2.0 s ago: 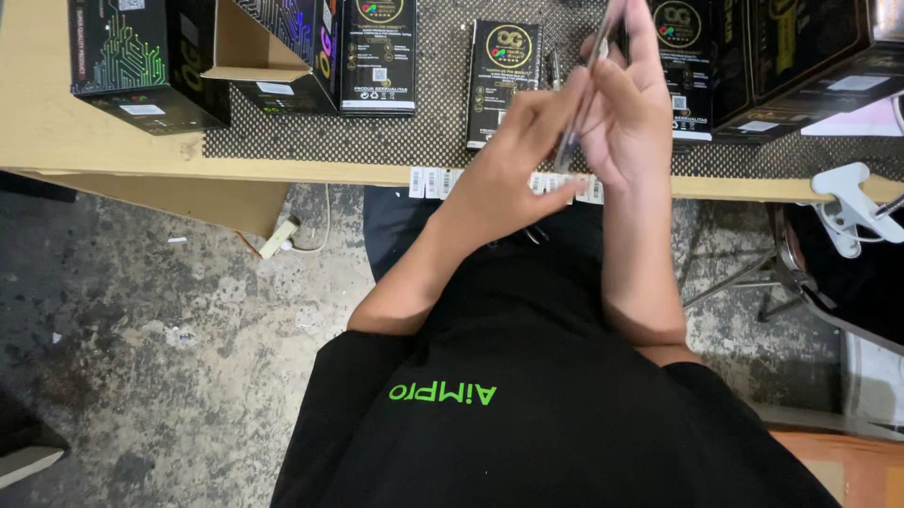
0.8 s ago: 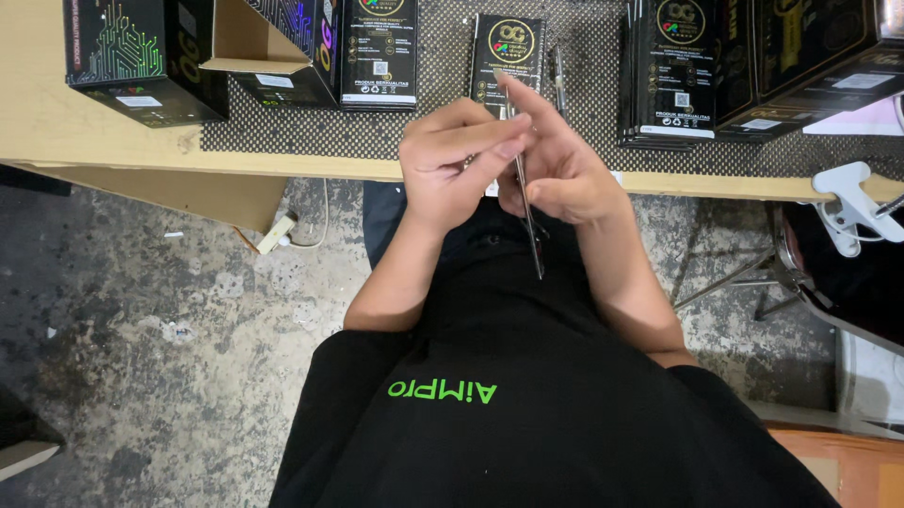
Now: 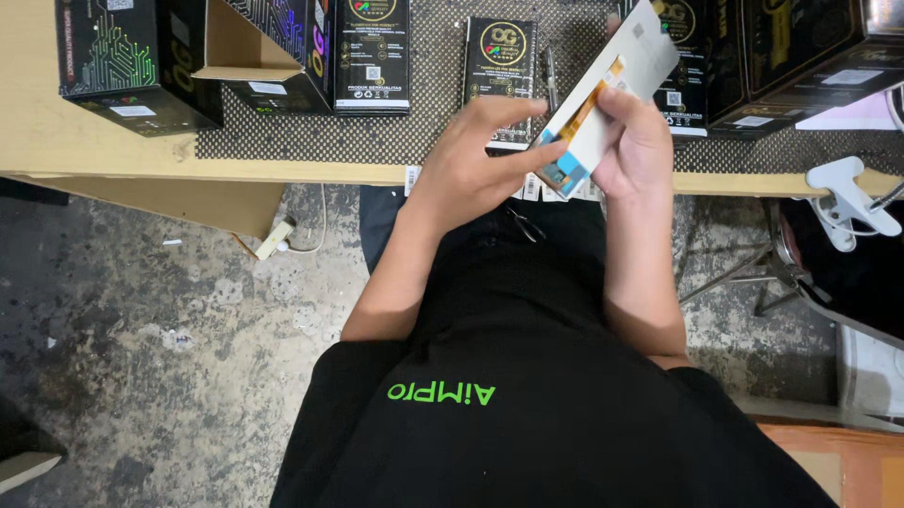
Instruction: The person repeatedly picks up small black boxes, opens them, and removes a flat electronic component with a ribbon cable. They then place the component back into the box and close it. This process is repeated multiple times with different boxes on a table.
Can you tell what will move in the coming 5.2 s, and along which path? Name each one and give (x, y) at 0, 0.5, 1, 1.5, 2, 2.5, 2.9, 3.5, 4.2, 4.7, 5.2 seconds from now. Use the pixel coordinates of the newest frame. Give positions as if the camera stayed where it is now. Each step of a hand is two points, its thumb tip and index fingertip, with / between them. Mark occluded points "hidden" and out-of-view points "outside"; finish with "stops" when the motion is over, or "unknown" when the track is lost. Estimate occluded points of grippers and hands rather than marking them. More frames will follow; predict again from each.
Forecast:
phone display panel with ribbon cable: (605, 99) (584, 59) (589, 61) (499, 22) (580, 90) (574, 113) (579, 127) (572, 141) (567, 152) (572, 177) (582, 168)
printed clear protective film: hidden (584, 59) (589, 61) (501, 156) (577, 196) (570, 198) (582, 129) (574, 144) (567, 153) (579, 142) (584, 164)
left hand: (527, 147)/(561, 144) (505, 124)/(510, 125) (537, 146)/(533, 142) (485, 108)/(475, 77) (490, 169)/(494, 138) (484, 165)/(491, 147) (482, 165)/(496, 134) (477, 164)/(489, 134) (476, 121)/(461, 163) (501, 144)/(511, 161) (497, 140)/(478, 172)
right hand: (600, 90)/(602, 48) (681, 58)/(672, 22) outside/(702, 23) (553, 218)/(552, 211) (693, 180)/(682, 183) (683, 178)/(674, 172) (678, 145)/(704, 118) (667, 174)/(667, 165) (663, 151)/(662, 148) (685, 124)/(684, 125) (692, 177)/(693, 179)

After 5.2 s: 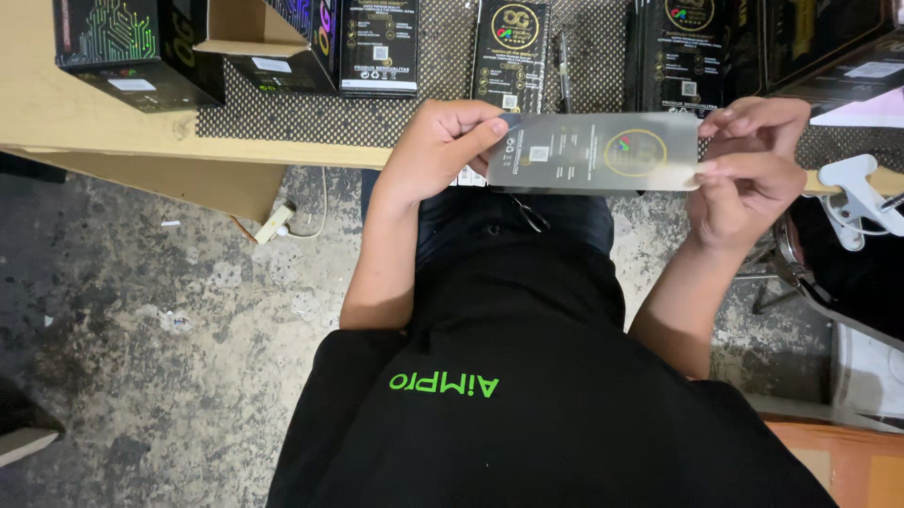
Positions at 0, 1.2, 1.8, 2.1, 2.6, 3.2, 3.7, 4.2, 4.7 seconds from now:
phone display panel with ribbon cable: (593, 155) (590, 45) (560, 28) (564, 30) (569, 36) (587, 48) (614, 59) (587, 47) (502, 38)
printed clear protective film: (596, 151) (590, 45) (560, 28) (564, 30) (569, 36) (587, 48) (614, 59) (587, 47) hidden
left hand: (507, 123)/(486, 156) (526, 114)/(519, 94) (535, 118)/(510, 93) (533, 116)/(510, 77) (536, 121)/(525, 79) (545, 134)/(536, 89) (560, 147)/(562, 112) (550, 129)/(543, 71) (492, 100)/(511, 72)
right hand: (706, 168)/(707, 170) (687, 49)/outside (551, 111)/(552, 91) (551, 114)/(556, 100) (571, 104)/(569, 93) (646, 69)/(611, 72) (679, 39)/(637, 17) (587, 100)/(580, 82) (512, 160)/(540, 89)

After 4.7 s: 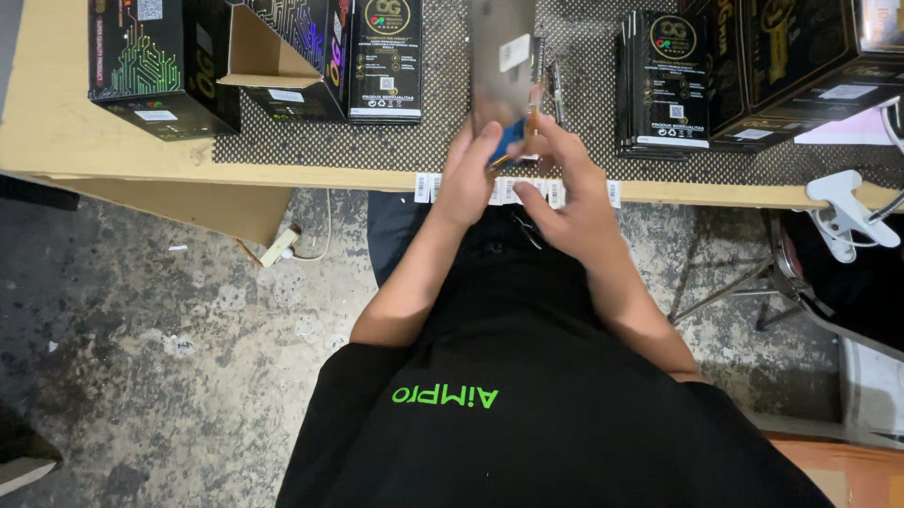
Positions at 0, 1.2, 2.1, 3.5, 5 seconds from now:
phone display panel with ribbon cable: (503, 68) (573, 109) (562, 110) stops
black pen: (557, 93) hidden hidden (682, 182) (673, 183)
white barcode sticker: hidden (595, 171) (549, 135) (548, 146) (553, 146)
left hand: (494, 124)/(512, 98) (543, 206)/(561, 147) (550, 202)/(573, 137) (535, 191)/(550, 152) (545, 194)/(558, 152)
right hand: (514, 179)/(540, 113) (587, 176)/(602, 145) (595, 120)/(703, 46) (573, 166)/(604, 159) (581, 149)/(611, 159)

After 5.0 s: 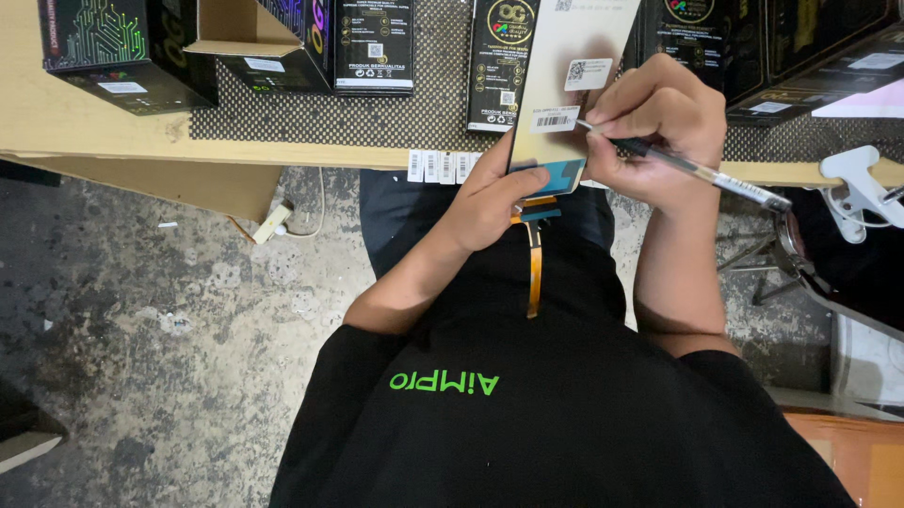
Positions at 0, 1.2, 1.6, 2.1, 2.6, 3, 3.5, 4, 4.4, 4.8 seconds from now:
phone display panel with ribbon cable: (568, 85) (467, 62) (501, 72) (641, 92) (749, 82) (745, 81) (730, 91) (721, 86) hidden hidden
printed clear protective film: hidden hidden hidden (641, 92) (749, 82) (745, 81) (730, 91) (721, 86) hidden hidden
small black OG box: (499, 63) (499, 63) (499, 63) (499, 63) (504, 61) (483, 88) (494, 129) (556, 154) (620, 109) (681, 34)
black pen: (688, 167) (570, 84) stops
white barcode sticker: (554, 120) (463, 66) (497, 82) hidden hidden hidden hidden hidden hidden hidden
left hand: (544, 172)/(558, 126) (469, 181)/(491, 60) (516, 165)/(527, 85) (583, 185)/(600, 86) (534, 122)/(503, 123) (517, 123)/(495, 75) (520, 159)/(538, 77) (571, 200)/(591, 85) (604, 166)/(589, 41) (642, 126)/(616, 6)
right hand: (584, 124)/(616, 134) (556, 118)/(567, 84) (569, 176)/(553, 151) (603, 135)/(609, 122) (700, 128)/(723, 89) (699, 132)/(719, 99) (683, 145)/(699, 111) (653, 149)/(676, 103) (598, 192)/(645, 97) (673, 135)/(708, 73)

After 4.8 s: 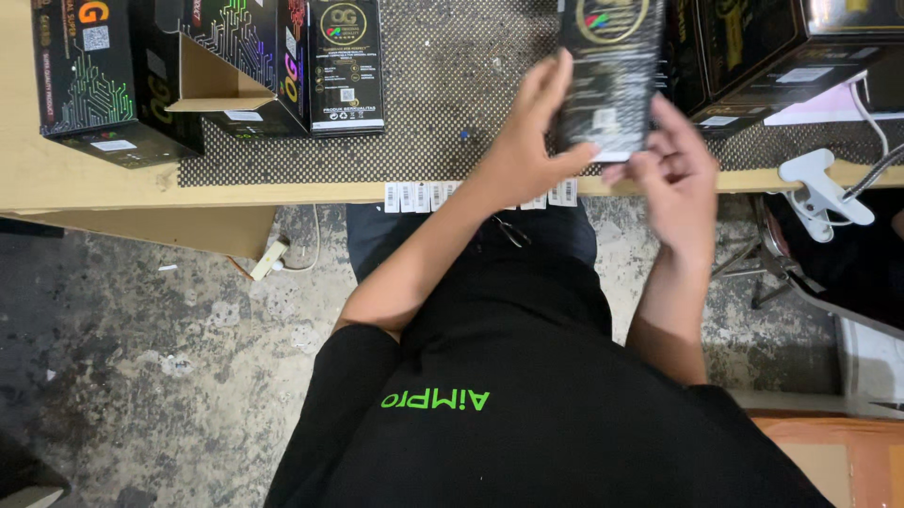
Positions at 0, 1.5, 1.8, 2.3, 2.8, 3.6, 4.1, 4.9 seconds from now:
small black OG box: (346, 66) (388, 75) (550, 165) (569, 195) (446, 99) (416, 124) stops
phone display panel with ribbon cable: hidden hidden hidden hidden (738, 136) (629, 179) (542, 72) (466, 71)
left hand: (600, 148)/(563, 43) (423, 120)/(371, 46) (536, 208)/(560, 119) (547, 228)/(583, 149) (487, 144)/(426, 66) (509, 139)/(549, 127) (487, 184)/(501, 107) (469, 165)/(478, 66)
right hand: (630, 154)/(654, 97) (569, 181)/(557, 174) (645, 150)/(641, 164) (643, 198)/(632, 202) (800, 187)/(796, 162) (703, 131)/(693, 157) (631, 121)/(573, 125) (487, 169)/(504, 200)

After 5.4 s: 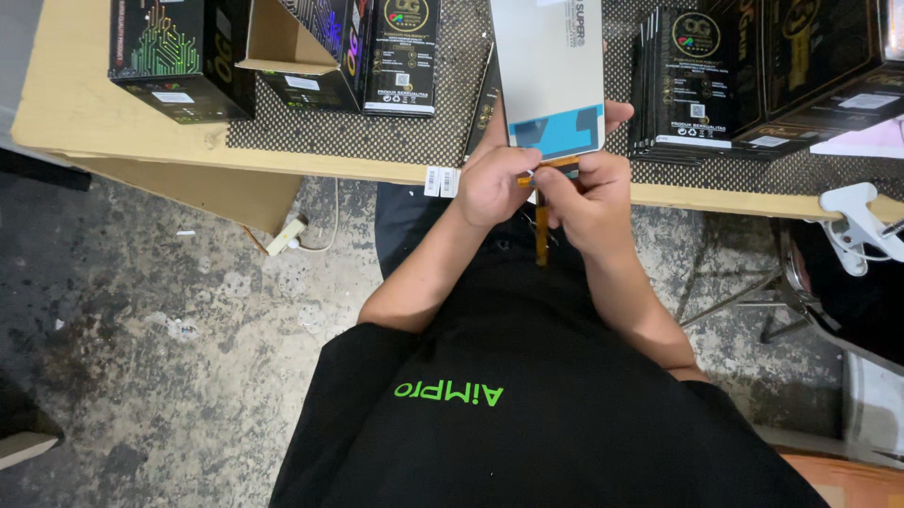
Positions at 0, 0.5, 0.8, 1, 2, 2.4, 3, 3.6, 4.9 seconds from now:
phone display panel with ribbon cable: (551, 68) (536, 64) (507, 52) (487, 47) (547, 71) (555, 70) (552, 65) (584, 95) (674, 182)
left hand: (547, 144)/(570, 73) (523, 137)/(556, 59) (503, 125)/(537, 51) (482, 119)/(506, 37) (540, 163)/(553, 80) (549, 146)/(543, 69) (555, 128)/(550, 65) (568, 173)/(570, 64) (598, 249)/(635, 146)
right hand: (539, 167)/(552, 202) (531, 178)/(530, 190) (515, 196)/(513, 193) (510, 223)/(511, 222) (555, 183)/(564, 168) (562, 165)/(558, 161) (526, 163)/(604, 73) (610, 182)/(596, 172) (809, 151)/(725, 98)

